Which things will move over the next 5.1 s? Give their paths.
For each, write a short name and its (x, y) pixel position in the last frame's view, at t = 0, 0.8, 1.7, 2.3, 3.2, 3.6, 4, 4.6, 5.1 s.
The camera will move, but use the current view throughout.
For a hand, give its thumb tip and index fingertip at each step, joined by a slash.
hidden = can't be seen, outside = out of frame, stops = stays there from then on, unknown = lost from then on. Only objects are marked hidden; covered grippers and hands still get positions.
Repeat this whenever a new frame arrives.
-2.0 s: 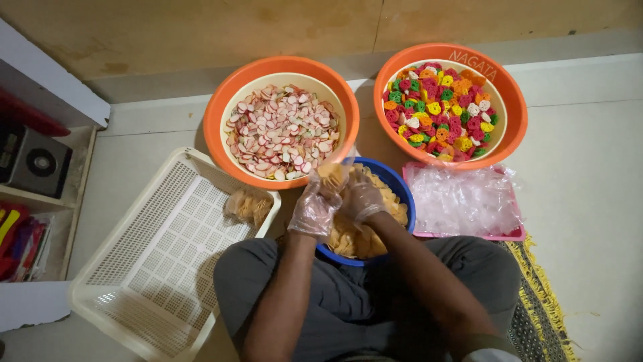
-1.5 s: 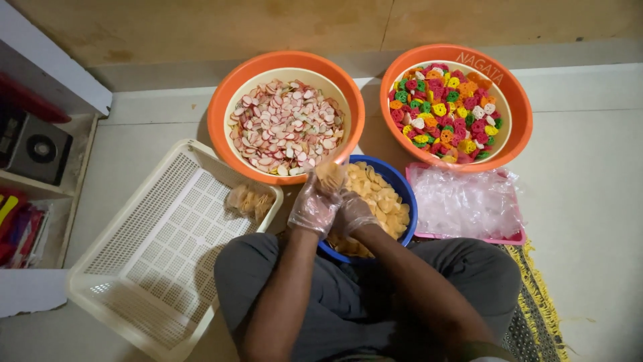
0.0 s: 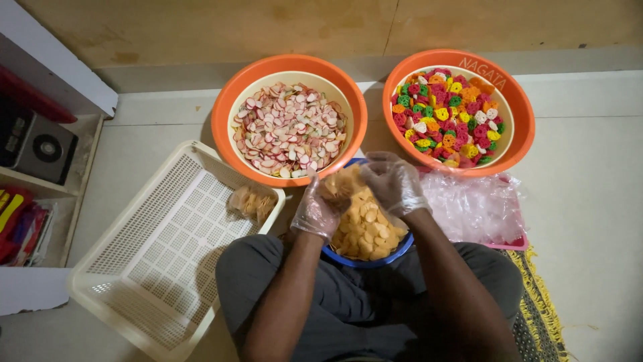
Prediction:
left hand: (313, 169)/(335, 172) (325, 168)/(335, 174) (319, 171)/(336, 172) (320, 169)/(332, 177) (318, 168)/(325, 193) (320, 169)/(328, 183) (326, 173)/(335, 182) (333, 177)/(340, 185) (319, 167)/(328, 183)
right hand: (359, 171)/(361, 173) (378, 178)/(377, 174) (342, 226)/(348, 217) (355, 225)/(358, 215) (382, 177)/(383, 160) (370, 172)/(367, 166) (362, 172)/(361, 155) (360, 190)/(349, 152) (381, 160)/(377, 161)

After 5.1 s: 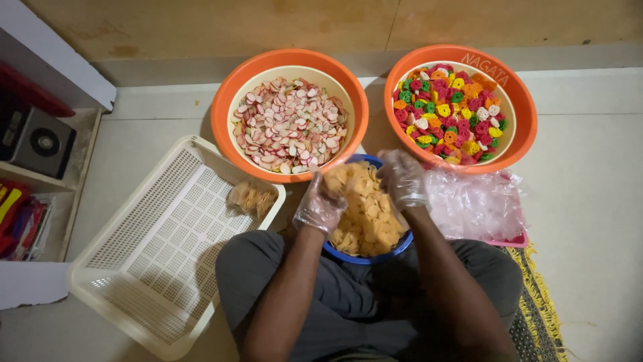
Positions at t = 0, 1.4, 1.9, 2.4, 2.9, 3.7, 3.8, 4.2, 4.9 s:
right hand: (382, 158)/(378, 159) (348, 220)/(347, 215) (354, 200)/(355, 197) (360, 154)/(366, 145) (362, 166)/(356, 150) (359, 204)/(360, 194) (350, 218)/(356, 212) (339, 226)/(353, 220) (346, 226)/(352, 225)

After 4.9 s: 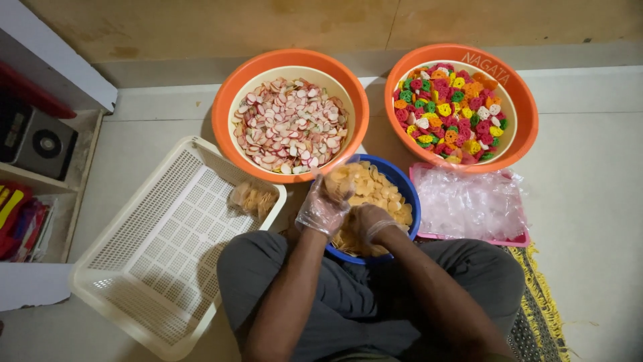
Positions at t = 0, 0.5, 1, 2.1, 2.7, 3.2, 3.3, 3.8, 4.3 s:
clear plastic bag of tan chips: (339, 183) (339, 183) (344, 181) (345, 183) (347, 182) (347, 179) (353, 179) (362, 192) (359, 193)
left hand: (323, 171)/(335, 174) (325, 171)/(334, 175) (324, 168)/(329, 189) (330, 170)/(341, 179) (326, 169)/(339, 175) (334, 174)/(342, 168) (343, 174)/(346, 167) (362, 180)/(361, 170) (360, 177)/(356, 173)
right hand: (348, 225)/(355, 224) (356, 214)/(358, 210) (380, 165)/(381, 158) (366, 149)/(364, 149) (343, 190)/(351, 167) (358, 170)/(363, 168) (364, 170)/(369, 166) (369, 175)/(383, 135) (358, 188)/(357, 172)

